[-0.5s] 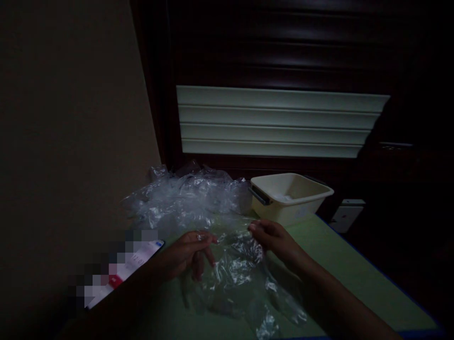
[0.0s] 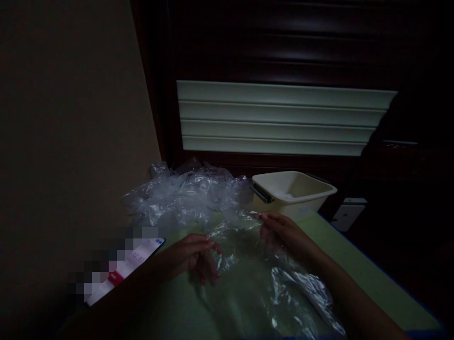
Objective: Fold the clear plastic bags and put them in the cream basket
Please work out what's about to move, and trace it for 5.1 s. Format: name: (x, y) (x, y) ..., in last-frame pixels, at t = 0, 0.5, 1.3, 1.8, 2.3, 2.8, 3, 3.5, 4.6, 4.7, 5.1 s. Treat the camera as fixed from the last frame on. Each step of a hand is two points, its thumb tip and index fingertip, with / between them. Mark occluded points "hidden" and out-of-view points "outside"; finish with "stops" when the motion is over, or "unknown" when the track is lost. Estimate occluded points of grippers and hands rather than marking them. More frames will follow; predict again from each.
clear plastic bag: (266, 277) (256, 282) (260, 289) (260, 282) (261, 287) (261, 278) (259, 274) (258, 269) (256, 248) stops
left hand: (217, 243)/(221, 255) (214, 241)/(207, 251) (225, 277)/(225, 256) (224, 278)/(222, 255) (223, 278)/(223, 255) (223, 278)/(222, 255) (223, 270)/(219, 252) (223, 271)/(221, 258) unknown
right hand: (258, 216)/(255, 221) (250, 231)/(250, 229) (227, 270)/(225, 241) (262, 249)/(259, 229) (231, 253)/(227, 233) (285, 247)/(275, 234) (290, 244)/(278, 234) (241, 274)/(238, 276) (250, 282)/(252, 290) (251, 275)/(252, 286) (257, 280)/(250, 269)

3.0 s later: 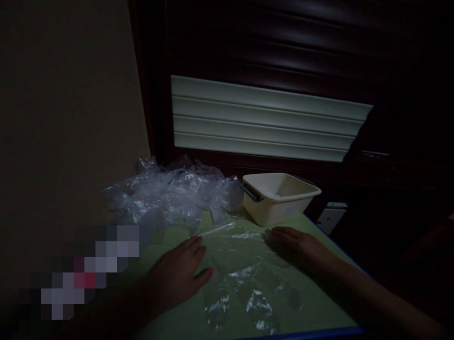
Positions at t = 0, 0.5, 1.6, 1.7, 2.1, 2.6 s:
clear plastic bag: (246, 274) (245, 268) (244, 247) (243, 245) (242, 243) (239, 245)
right hand: (278, 244)/(267, 234) (227, 274)/(225, 276) (237, 281)/(239, 290) (238, 274)/(238, 286) (243, 278)/(237, 268) (237, 271)/(231, 259)

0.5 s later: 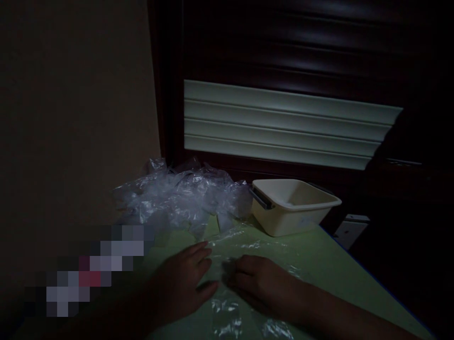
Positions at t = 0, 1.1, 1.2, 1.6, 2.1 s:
clear plastic bag: (252, 281) (251, 257) (251, 255) (250, 253) (246, 254)
right hand: (232, 286)/(229, 287) (243, 296)/(244, 306) (244, 288)/(244, 300) (250, 294)/(243, 281) (243, 284)/(236, 269)

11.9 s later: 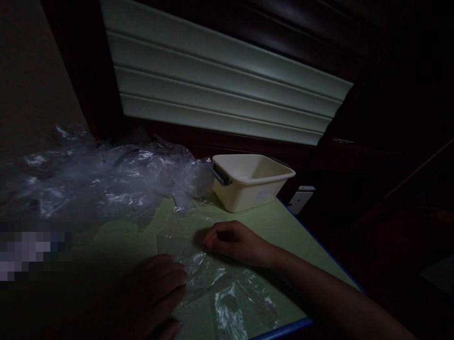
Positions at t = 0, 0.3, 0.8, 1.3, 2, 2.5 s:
clear plastic bag: (209, 274) (212, 275) (212, 273) (203, 271) (197, 255) (202, 267)
left hand: (174, 304)/(193, 293) (186, 314)/(198, 298) (193, 292)/(194, 307) (206, 308)/(201, 311) (203, 312)/(197, 327) (208, 330)/(196, 325)
right hand: (203, 248)/(201, 248) (205, 242)/(204, 241) (207, 253)/(207, 256) (214, 297)/(210, 294) outside (220, 289)/(225, 293)

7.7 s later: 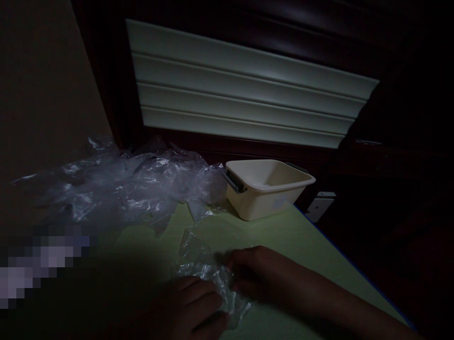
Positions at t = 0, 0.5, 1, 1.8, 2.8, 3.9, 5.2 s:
right hand: (238, 290)/(231, 287) (238, 286)/(232, 289) (250, 309)/(230, 316) (239, 288)/(232, 296) (231, 232)/(225, 226) (236, 239)/(232, 239) (244, 238)/(239, 246)

